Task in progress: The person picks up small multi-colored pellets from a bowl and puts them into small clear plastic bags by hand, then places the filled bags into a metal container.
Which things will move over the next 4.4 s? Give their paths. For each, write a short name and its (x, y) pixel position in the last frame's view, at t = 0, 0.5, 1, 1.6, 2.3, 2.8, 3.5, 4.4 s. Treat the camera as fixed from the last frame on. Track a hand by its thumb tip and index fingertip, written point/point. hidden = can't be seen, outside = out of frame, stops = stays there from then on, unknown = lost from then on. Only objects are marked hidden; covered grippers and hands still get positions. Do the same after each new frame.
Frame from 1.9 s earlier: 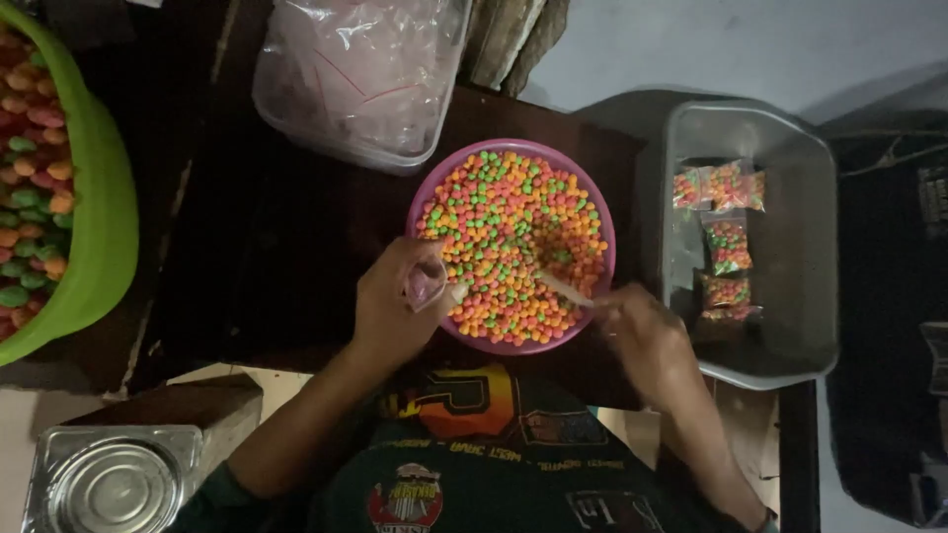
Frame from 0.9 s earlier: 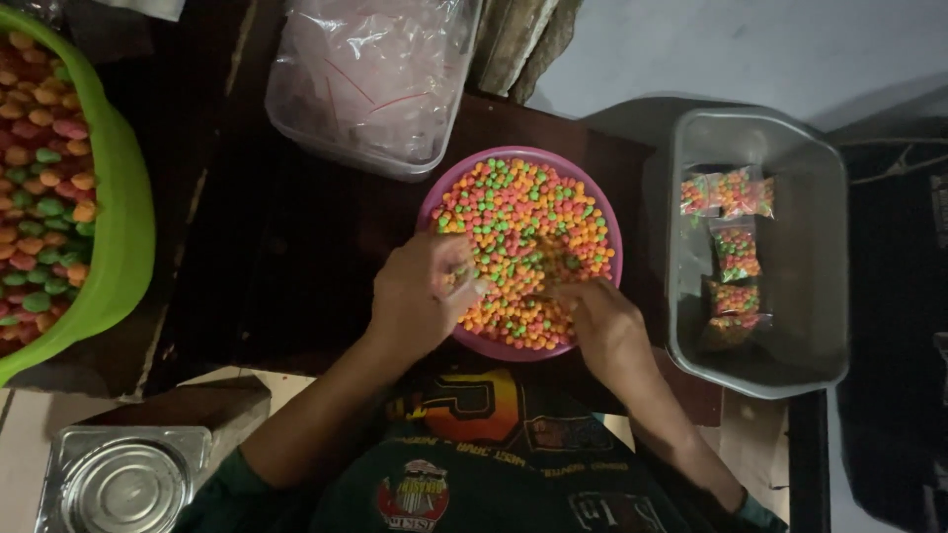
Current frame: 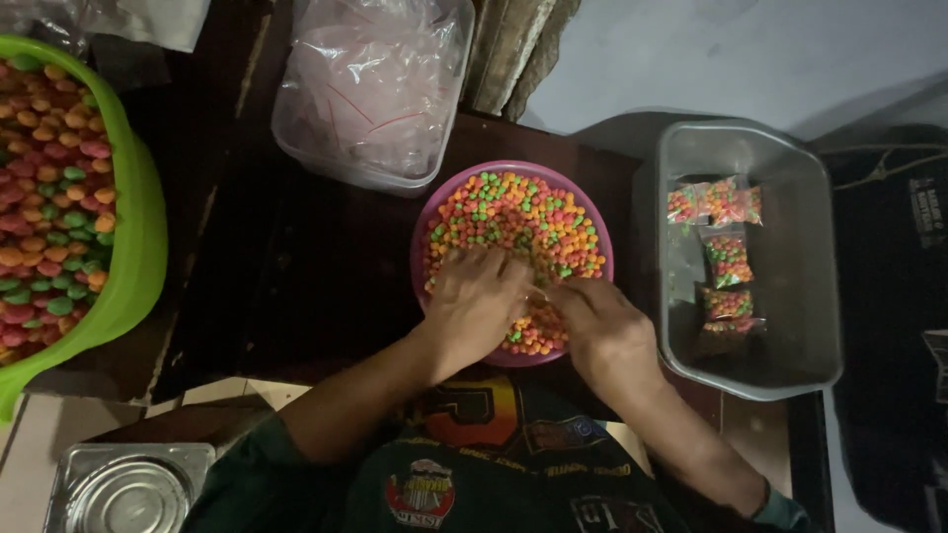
clear plastic spoon: (545, 293) (572, 280) (568, 272) (555, 276) (539, 285) (572, 274) (554, 268) (562, 279)
small clear zip bag: (518, 293) (453, 273) (491, 278) (518, 282) (467, 272) (517, 277) (448, 248) (512, 278)
left hand: (522, 297)/(516, 275) (480, 289)/(458, 250) (477, 287)/(478, 263) (524, 281)/(506, 264) (466, 267)/(459, 244) (513, 279)/(503, 264) (481, 264)/(465, 225) (510, 286)/(511, 262)
right hand: (562, 301)/(546, 293) (592, 294)/(582, 288) (593, 281)/(572, 269) (587, 294)/(566, 282) (557, 285)/(537, 279) (593, 269)/(575, 266) (579, 286)/(565, 281) (585, 277)/(568, 270)

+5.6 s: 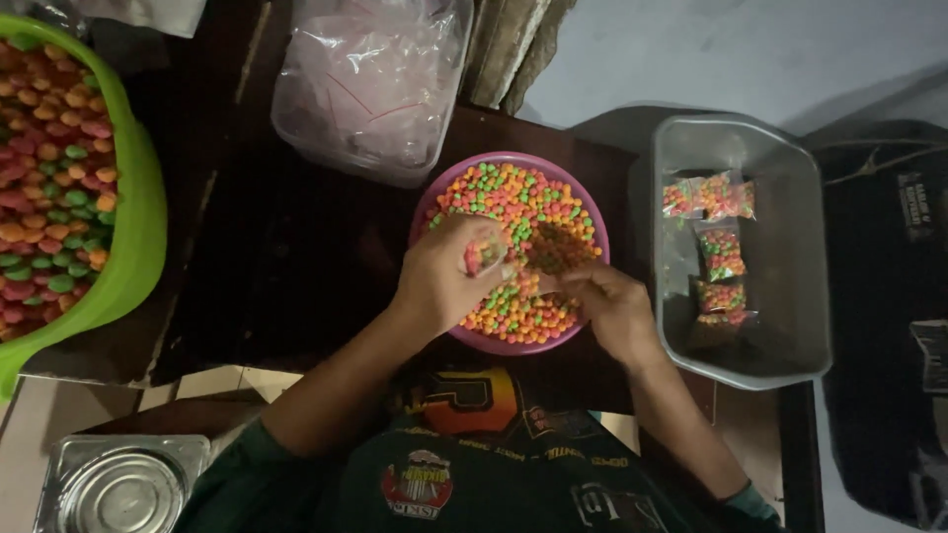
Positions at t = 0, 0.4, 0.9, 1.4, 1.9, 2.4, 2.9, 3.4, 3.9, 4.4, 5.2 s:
clear plastic spoon: (551, 283) (574, 271) (558, 265) hidden hidden hidden hidden hidden hidden hidden (540, 287)
small clear zip bag: (481, 256) (502, 263) (524, 270) (528, 288) (540, 281) (539, 299) (544, 295) (534, 309) (532, 302) (534, 307) (714, 268)
left hand: (516, 270)/(498, 225) (498, 264)/(496, 239) (526, 270)/(525, 250) (543, 321)/(550, 240) (547, 308)/(549, 259) (551, 272)/(536, 276) (543, 269)/(545, 279) (534, 282)/(537, 290) (532, 284)/(525, 295) (536, 284)/(541, 290) (494, 275)/(498, 251)
right hand: (569, 281)/(557, 277) (616, 276)/(595, 265) (602, 295)/(580, 283) (559, 292)/(559, 262) (567, 280)/(560, 276) (549, 286)/(551, 288) (560, 280)/(566, 282) (556, 293)/(561, 298) (558, 297)/(560, 299) (566, 301)/(572, 274) (755, 261)/(761, 262)

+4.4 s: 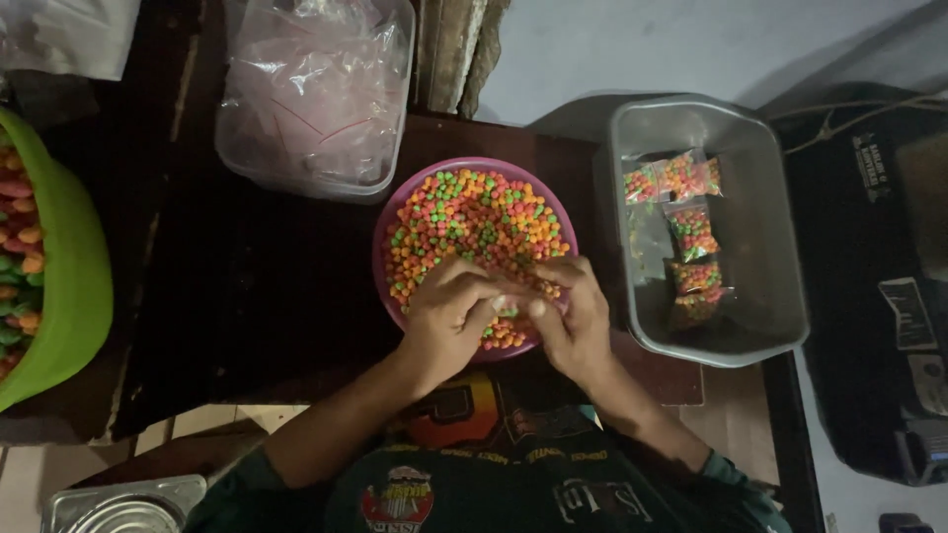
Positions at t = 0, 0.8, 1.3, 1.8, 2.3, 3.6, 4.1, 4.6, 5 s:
small clear zip bag: (507, 308) (689, 246) (658, 262) stops
small clear zip bag: hidden hidden hidden hidden hidden (486, 306) (510, 272) (520, 281) (510, 282)
left hand: (501, 287)/(506, 293) (460, 282)/(462, 257) (448, 273)/(447, 254) (372, 219)/(363, 205) (354, 160)/(340, 143) (465, 310)/(468, 291) (500, 331)/(481, 316) (518, 317)/(517, 302) (498, 315)/(509, 281)
right hand: (534, 301)/(539, 272) (726, 236)/(733, 237) (730, 229)/(744, 228) (527, 292)/(524, 283) (538, 304)/(531, 288) (512, 305)/(512, 308) (542, 291)/(554, 296) (527, 301)/(529, 312) (535, 293)/(540, 298)

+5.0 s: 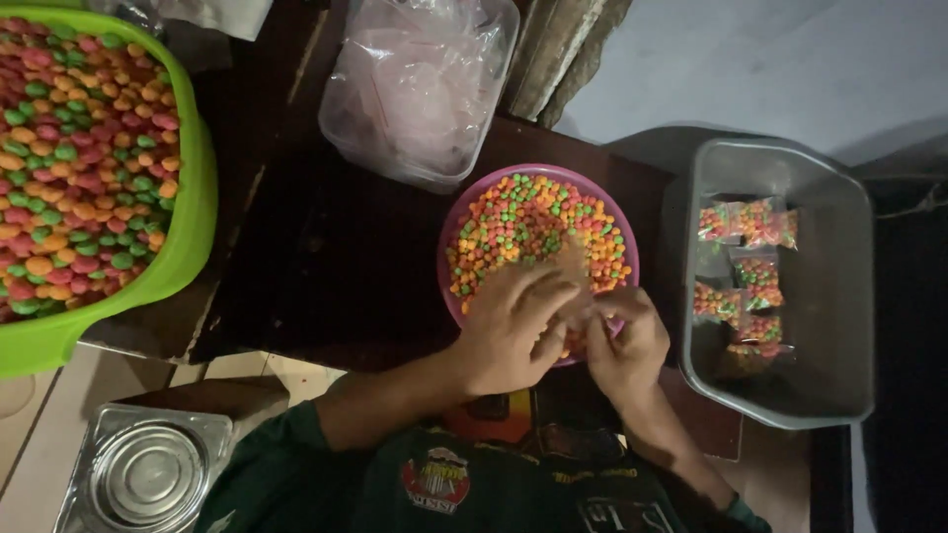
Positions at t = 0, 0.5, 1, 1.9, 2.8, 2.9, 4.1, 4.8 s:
clear plastic spoon: hidden hidden hidden (579, 307) (602, 245) (595, 252) (586, 282) (601, 279)
small clear zip bag: (575, 289) (565, 309) (562, 311) (518, 283) (494, 278) (489, 276) (541, 284) (505, 271)
left hand: (559, 319)/(579, 287) (557, 301)/(567, 304) (554, 297)/(576, 287) (539, 303)/(530, 253) (522, 301)/(501, 246) (517, 300)/(499, 245) (538, 289)/(533, 263) (519, 286)/(513, 236)
right hand: (595, 305)/(600, 311) (581, 326)/(583, 312) (550, 345)/(552, 322) (596, 332)/(603, 313) (624, 271)/(615, 263) (620, 273)/(609, 264) (619, 283)/(600, 276) (629, 290)/(624, 289)

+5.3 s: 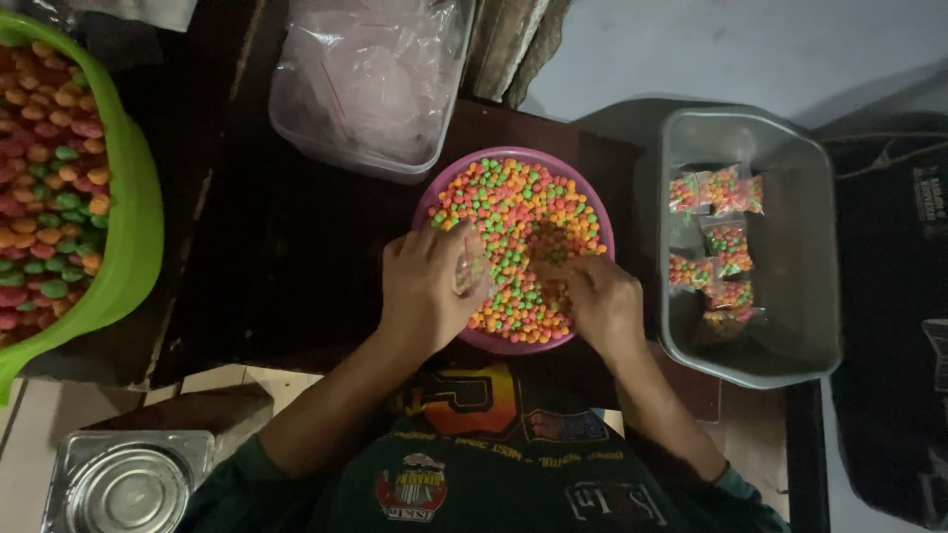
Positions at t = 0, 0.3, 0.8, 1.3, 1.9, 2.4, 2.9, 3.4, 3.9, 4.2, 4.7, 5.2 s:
clear plastic spoon: (554, 271) (553, 267) (567, 261) (585, 241) (551, 256) (571, 256) (578, 253) (548, 269) (553, 264) (573, 261) (551, 265) (555, 259)
small clear zip bag: (471, 266) (480, 263) (515, 264) (492, 256) (466, 257) (512, 251) (511, 247) (463, 248) (476, 252) (503, 254) (526, 261) (478, 244)
left hand: (487, 279)/(471, 224) (480, 276)/(476, 231) (516, 278)/(505, 245) (498, 255)/(499, 228) (468, 267)/(461, 220) (517, 268)/(504, 230) (506, 269)/(505, 213) (470, 260)/(458, 212) (468, 269)/(471, 221) (495, 266)/(487, 243) (516, 278)/(517, 236) (508, 260)/(482, 207)
right hand: (569, 270)/(565, 268) (575, 266)/(563, 262) (595, 259)/(584, 258) (621, 252)/(609, 240) (571, 255)/(553, 249) (595, 254)/(576, 245) (622, 267)/(601, 257) (565, 268)/(555, 263) (580, 268)/(567, 259) (606, 263)/(589, 254) (579, 279)/(564, 283) (563, 273)/(563, 271)

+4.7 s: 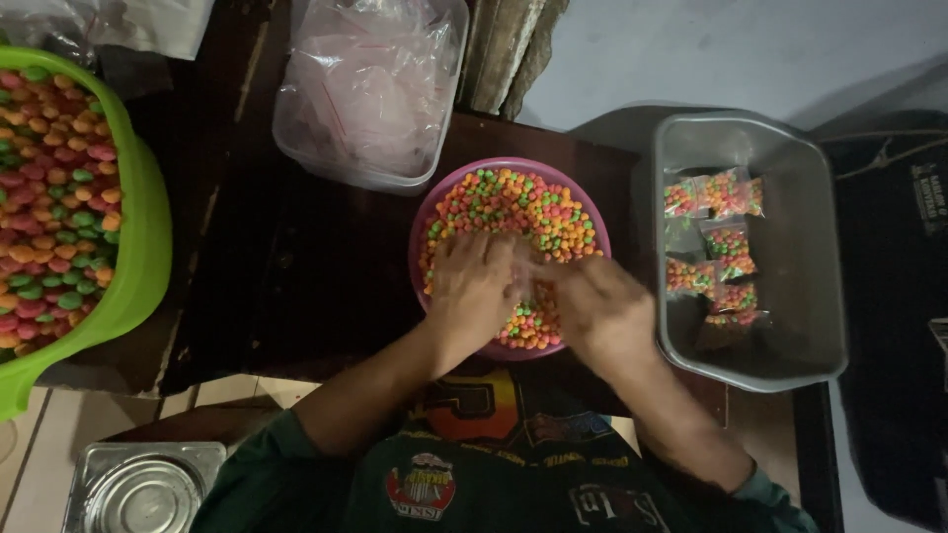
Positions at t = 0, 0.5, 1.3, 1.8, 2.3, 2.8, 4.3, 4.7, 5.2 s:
clear plastic spoon: (545, 269) (552, 265) (574, 263) (558, 266) (539, 269) (572, 254) (581, 311) (481, 288) (449, 220)
small clear zip bag: (521, 266) (473, 251) (505, 263) (524, 261) (522, 267) (491, 253) (375, 287) stops
left hand: (513, 283)/(511, 242) (503, 266)/(476, 214) (496, 279)/(495, 247) (514, 296)/(524, 238) (530, 273)/(525, 229) (516, 273)/(501, 224) (397, 286)/(366, 257) (402, 288)/(371, 257) (406, 284)/(378, 255)
right hand: (573, 282)/(558, 287) (561, 278)/(561, 276) (609, 264)/(589, 258) (552, 281)/(539, 275) (561, 282)/(538, 272) (621, 270)/(608, 274) (613, 305)/(597, 308) (519, 288)/(501, 286) (489, 219)/(467, 217)

